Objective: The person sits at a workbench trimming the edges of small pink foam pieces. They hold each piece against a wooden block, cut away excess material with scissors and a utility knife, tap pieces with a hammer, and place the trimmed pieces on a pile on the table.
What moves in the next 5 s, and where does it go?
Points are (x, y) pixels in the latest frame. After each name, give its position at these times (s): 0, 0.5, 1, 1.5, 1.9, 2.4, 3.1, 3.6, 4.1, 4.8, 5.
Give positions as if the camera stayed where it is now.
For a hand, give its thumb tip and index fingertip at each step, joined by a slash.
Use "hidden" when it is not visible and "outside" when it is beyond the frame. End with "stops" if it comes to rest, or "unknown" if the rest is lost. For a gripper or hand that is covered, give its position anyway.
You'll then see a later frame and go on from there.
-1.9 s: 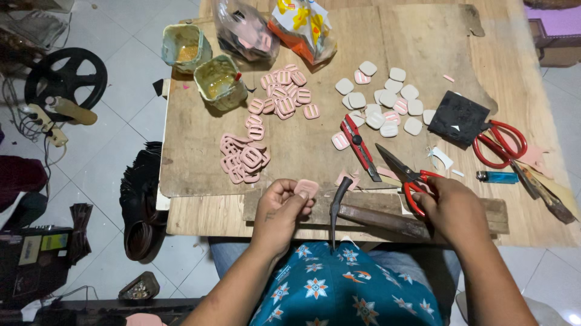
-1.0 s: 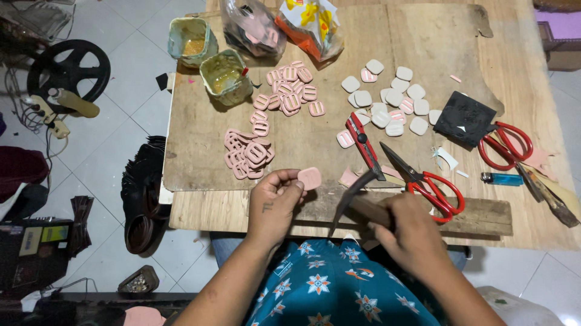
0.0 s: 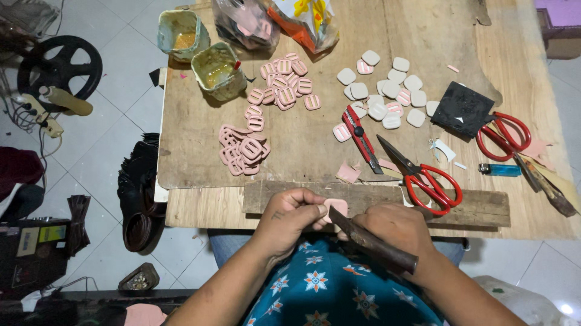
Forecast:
hammer with wooden handle: (372, 242) (385, 236) (395, 219) (384, 237) (368, 245) (364, 247) (379, 198) (358, 212) (363, 214) (373, 209) (373, 208)
pink square buckle piece: (335, 208) (327, 194) (352, 209) (336, 196) (341, 199) (336, 203) (329, 197) (330, 196) (331, 207) (333, 198) (334, 194)
left hand: (322, 208)/(325, 204) (322, 199)/(322, 196) (344, 212)/(349, 206) (327, 196)/(330, 189) (332, 208)/(338, 203) (329, 203)/(333, 200) (323, 210)/(325, 201) (323, 212)/(323, 204) (320, 213)/(323, 206) (329, 210)/(333, 187) (329, 204)/(334, 191)
right hand: (353, 244)/(354, 226) (355, 229)/(364, 219) (366, 217)/(367, 204) (352, 233)/(367, 225) (350, 244)/(353, 229) (343, 248)/(349, 235) (369, 209)/(376, 204) (350, 224)/(348, 209) (351, 226)/(349, 212) (368, 220)/(365, 198) (366, 221)/(363, 202)

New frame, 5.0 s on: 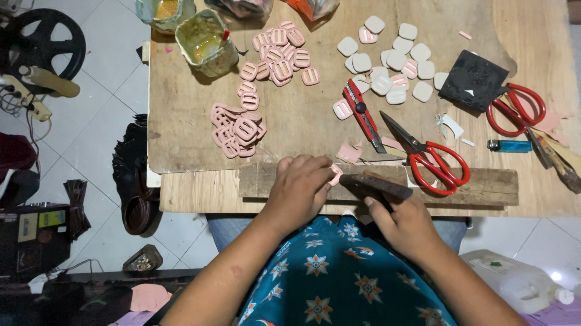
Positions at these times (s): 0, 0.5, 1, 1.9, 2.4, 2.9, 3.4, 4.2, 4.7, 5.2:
hammer with wooden handle: (374, 188) (358, 171) (360, 178) (394, 188) (385, 218) (382, 220) (376, 223) (381, 216) (380, 211) (368, 230)
pink square buckle piece: (334, 175) (326, 175) (330, 175) (322, 162) (332, 169) (340, 181) (333, 175) (334, 183) (330, 190) (333, 192)
left hand: (329, 185)/(334, 172) (334, 191)/(335, 182) (333, 190)/(328, 165) (316, 166)/(316, 152) (327, 173)/(325, 160) (336, 184)/(342, 177) (324, 175)/(328, 170) (327, 188)/(335, 173) (329, 194)/(338, 187) (336, 197)/(340, 193)
right hand: (368, 202)/(365, 182) (354, 185)/(349, 165) (360, 197)/(354, 169) (397, 207)/(409, 176) (368, 215)/(366, 182) (362, 218)/(356, 189) (362, 222)/(356, 188) (356, 216)/(358, 188) (354, 216)/(354, 193) (356, 228)/(347, 196)

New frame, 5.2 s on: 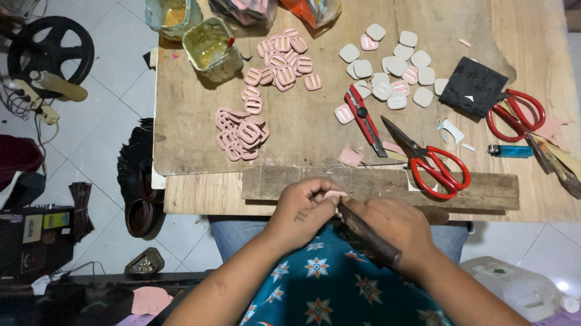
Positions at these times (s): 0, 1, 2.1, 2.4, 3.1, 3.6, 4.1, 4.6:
hammer with wooden handle: (369, 233) (364, 228) (352, 194) (361, 192) (357, 201) (345, 184) (339, 187) (361, 190)
pink square buckle piece: (334, 196) (336, 199) (324, 183) (326, 183) (325, 183) (319, 186) (323, 185) (326, 184)
left hand: (337, 200)/(342, 197) (332, 198)/(339, 195) (322, 200)/(322, 192) (323, 201)/(321, 192) (324, 199)/(322, 194) (324, 200)/(322, 195) (324, 203)/(319, 198) (331, 199)/(324, 191)
right hand: (357, 231)/(349, 199) (348, 229)/(347, 205) (353, 211)/(344, 180) (364, 209)/(353, 181) (354, 215)/(345, 188) (341, 196)/(336, 174) (338, 199)/(328, 177) (361, 192)/(355, 166)

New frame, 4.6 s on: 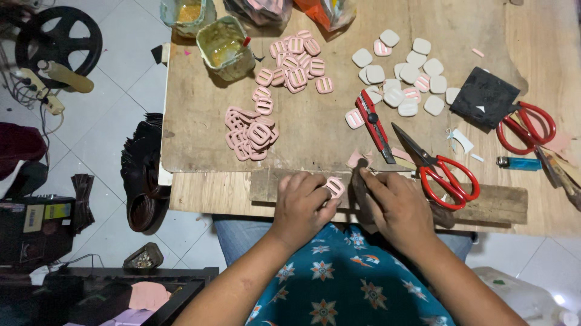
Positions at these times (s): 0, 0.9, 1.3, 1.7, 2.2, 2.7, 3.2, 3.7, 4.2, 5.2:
hammer with wooden handle: (368, 196) (386, 201) stops
pink square buckle piece: (333, 187) (264, 107) (267, 101) (268, 105) (268, 105) (268, 105) (268, 105) (268, 105) hidden hidden
left hand: (337, 203)/(330, 195) (260, 107)/(259, 102) (266, 105)/(259, 98) (253, 97)/(253, 96) (259, 125)/(252, 110) (251, 139)/(237, 113) (272, 152)/(266, 120) (264, 108)/(257, 97) (274, 99)/(263, 96) (271, 95)/(260, 88)

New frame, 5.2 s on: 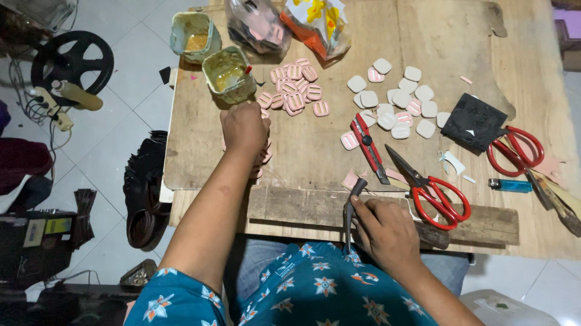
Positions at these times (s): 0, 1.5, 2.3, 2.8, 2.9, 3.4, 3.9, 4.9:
red-handled scissors: (428, 187) (427, 186) (406, 234) (378, 244) (379, 245) (374, 244) (372, 245) (375, 249)
pink square buckle piece: hidden (282, 180) (312, 177) (326, 184) stops
left hand: (271, 116)/(261, 110) (282, 181)/(275, 168) (305, 179)/(306, 170) (317, 181)/(322, 173) (316, 182)/(322, 174) (316, 187)/(325, 179) (314, 188)/(321, 180) (309, 179)/(318, 188)
right hand: (358, 221)/(354, 196) (392, 178)/(397, 165) (404, 243)/(403, 215) (382, 262)/(363, 248) (386, 262)/(364, 249) (374, 258)/(364, 253) (370, 263)/(371, 259) (374, 266)/(363, 255)

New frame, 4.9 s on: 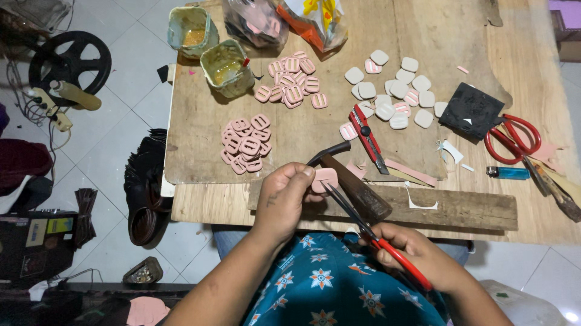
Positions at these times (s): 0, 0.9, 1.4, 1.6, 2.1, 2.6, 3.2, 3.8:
pink square buckle piece: (325, 179) (316, 171) (324, 179) (325, 178) (327, 172) (327, 173) (325, 180) (323, 181)
right hand: (374, 255)/(363, 245) (372, 260)/(370, 251) (376, 253)/(365, 243) (378, 249)/(363, 242) (375, 245)/(363, 240) (373, 243)/(361, 241) (377, 246)/(361, 243) (371, 251)/(368, 249)

